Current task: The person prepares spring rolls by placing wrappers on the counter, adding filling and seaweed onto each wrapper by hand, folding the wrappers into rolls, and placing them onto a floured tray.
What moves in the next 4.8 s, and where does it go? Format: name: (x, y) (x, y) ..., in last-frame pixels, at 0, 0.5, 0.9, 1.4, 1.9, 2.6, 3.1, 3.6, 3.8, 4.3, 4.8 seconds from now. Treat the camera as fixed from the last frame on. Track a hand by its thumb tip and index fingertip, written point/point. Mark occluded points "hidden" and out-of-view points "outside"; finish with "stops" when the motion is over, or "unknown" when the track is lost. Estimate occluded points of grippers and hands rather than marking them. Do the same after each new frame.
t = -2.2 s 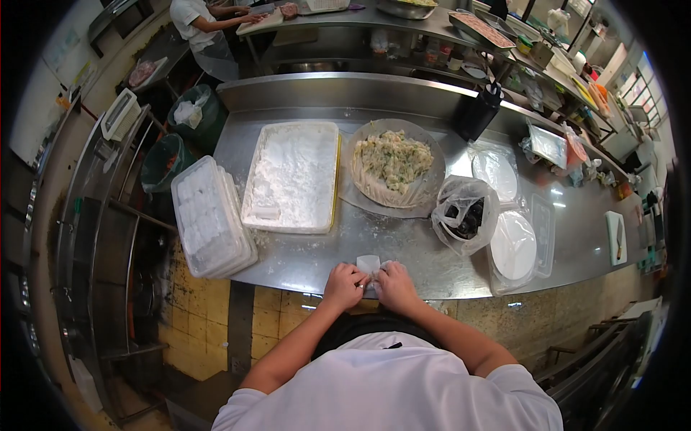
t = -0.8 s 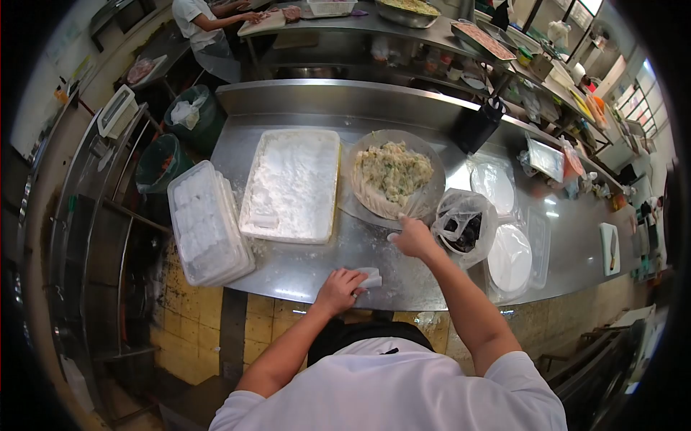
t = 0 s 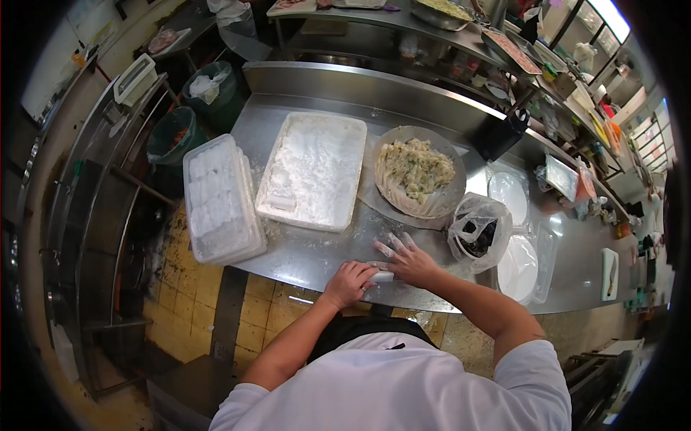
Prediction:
white spring roll: (379, 275) (375, 270) (368, 266) (341, 205) (304, 188) stops
thin white spring roll wrapper: hidden hidden hidden hidden hidden (523, 264) (517, 267) (383, 254) stops
left hand: (373, 285)/(377, 270) (372, 277)/(375, 264) (364, 266)/(359, 249) (354, 271)/(347, 256) (357, 272)/(353, 256) (385, 284)/(384, 267) (387, 287)/(384, 265) (361, 281)/(369, 276) (364, 282)/(362, 279) (364, 271)/(360, 268) (365, 275)/(366, 265)
right hand: (395, 271)/(375, 262) (383, 283)/(382, 272) (377, 273)/(373, 255) (337, 210)/(345, 186) (420, 274)/(423, 274) (503, 281)/(508, 285) (490, 284)/(497, 285) (397, 291)/(398, 284) (398, 291)/(402, 288) (379, 295)/(385, 276) (429, 207)/(432, 192)

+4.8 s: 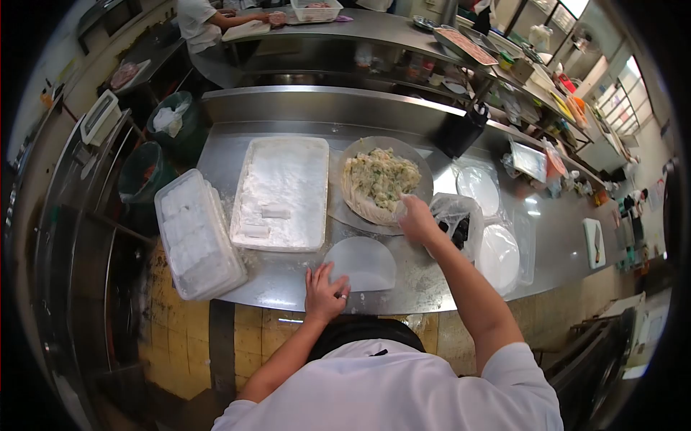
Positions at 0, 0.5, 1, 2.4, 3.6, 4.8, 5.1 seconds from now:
portion of pale vegetable filling: hidden hidden (371, 205) (362, 259) (358, 282) stops
right hand: (399, 214)/(400, 198) (381, 204)/(380, 203) (377, 203)/(380, 202) (364, 255)/(364, 258) (380, 274)/(372, 268) (450, 245)/(452, 242) (455, 258)/(454, 253)

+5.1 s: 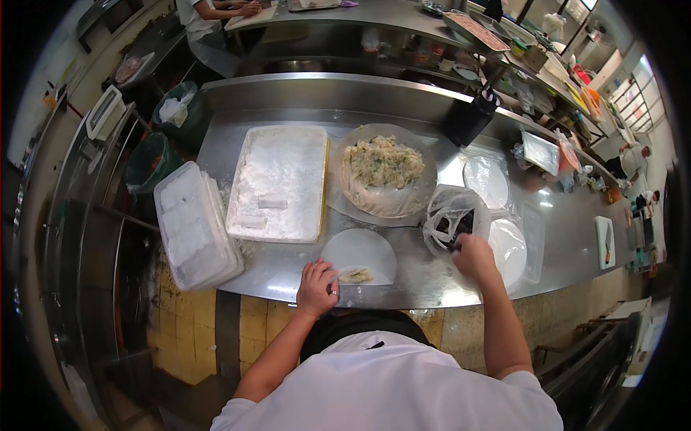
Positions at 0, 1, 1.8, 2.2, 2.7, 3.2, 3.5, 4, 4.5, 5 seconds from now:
thin white spring roll wrapper: (360, 258) (360, 257) (354, 256) (359, 258) (358, 261) (357, 266) (360, 282) (362, 276) (360, 273) (361, 269)
dark seaweed piece: (457, 247) (358, 276) (357, 275) (360, 278) hidden hidden hidden hidden hidden hidden
left hand: (334, 283)/(335, 272) (331, 268)/(322, 259) (334, 281)/(329, 283) (352, 283)/(348, 282) (354, 291)/(351, 271) (349, 303)/(353, 273) (351, 311)/(357, 294) (357, 289)/(358, 283) (352, 290)/(356, 281) (357, 281)/(361, 268)
right hand: (456, 254)/(455, 249) (388, 267)/(395, 263) (373, 281)/(377, 279) (368, 284)/(372, 280) (358, 288)/(360, 280) (364, 295)/(359, 277) (370, 312)/(366, 295) (368, 295)/(370, 283) (368, 294)/(368, 286) (370, 283)/(370, 275)

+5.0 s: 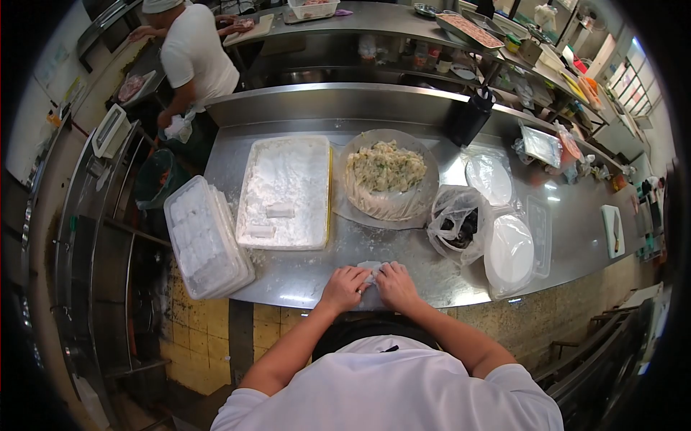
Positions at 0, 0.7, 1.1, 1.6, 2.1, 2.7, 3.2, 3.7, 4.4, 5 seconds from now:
thin white spring roll wrapper: (370, 273) (372, 274) (373, 274) (373, 275) (368, 270) (364, 258) (284, 191) stops
thin white spring roll wrapper: hidden hidden hidden hidden hidden hidden hidden (512, 253) (388, 265) (364, 259)
left hand: (366, 284)/(369, 271) (365, 287)/(368, 272) (364, 287)/(367, 272) (363, 288)/(366, 273) (362, 280)/(364, 266) (344, 280)/(334, 264) (344, 284)/(336, 268) (374, 290)/(373, 272) (361, 286)/(366, 279) (346, 288)/(342, 280)
right hand: (379, 285)/(378, 278) (390, 239)/(399, 217) (371, 247)/(362, 222) (401, 273)/(384, 262) (375, 277)/(371, 265) (363, 267)/(363, 251) (341, 242)/(343, 223) (479, 281)/(485, 274) (386, 299)/(385, 290) (385, 285)/(389, 279)

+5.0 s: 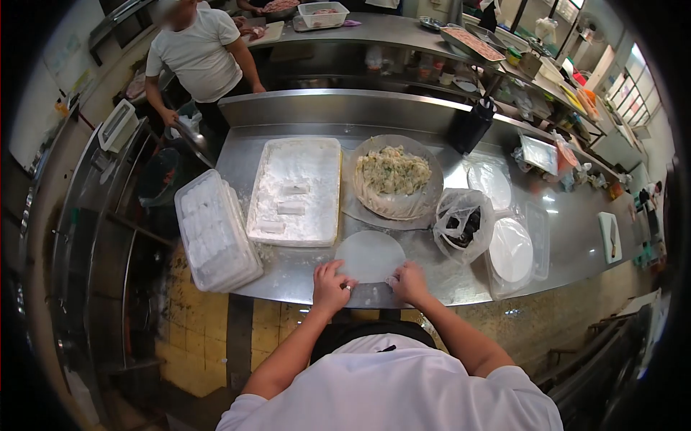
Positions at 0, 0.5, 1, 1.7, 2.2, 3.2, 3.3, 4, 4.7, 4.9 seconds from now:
portion of pale vegetable filling: hidden hidden hidden (382, 204) (365, 278) (373, 274) stops
right hand: (391, 283)/(394, 277) (400, 293)/(404, 272) (394, 192)/(392, 186) (380, 205)/(374, 204) (367, 277)/(363, 270) (390, 263)/(385, 249) (400, 244)/(396, 229) (415, 235)/(413, 211) (468, 238)/(466, 231) (464, 242)/(465, 240)

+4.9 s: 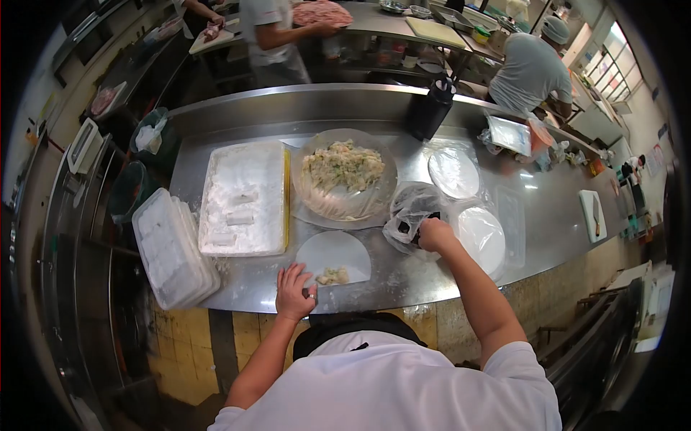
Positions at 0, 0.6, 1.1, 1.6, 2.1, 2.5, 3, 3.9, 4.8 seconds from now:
dark seaweed piece: hidden hidden hidden (405, 229) (336, 277) (334, 273) (332, 277) (335, 279) hidden
left hand: (313, 288)/(310, 275) (313, 288)/(309, 275) (313, 287)/(309, 275) (312, 288)/(309, 275) (312, 288)/(308, 276) (312, 288)/(309, 276) (311, 287)/(307, 273) (315, 289)/(311, 292) (326, 295)/(321, 271)
right hand: (425, 238)/(427, 236) (405, 230)/(406, 225) (408, 240)/(408, 239) (410, 235)/(411, 226) (342, 280)/(340, 271) (341, 278)/(343, 273) (344, 276)/(344, 272) (351, 284)/(357, 282) (337, 292)/(334, 285)

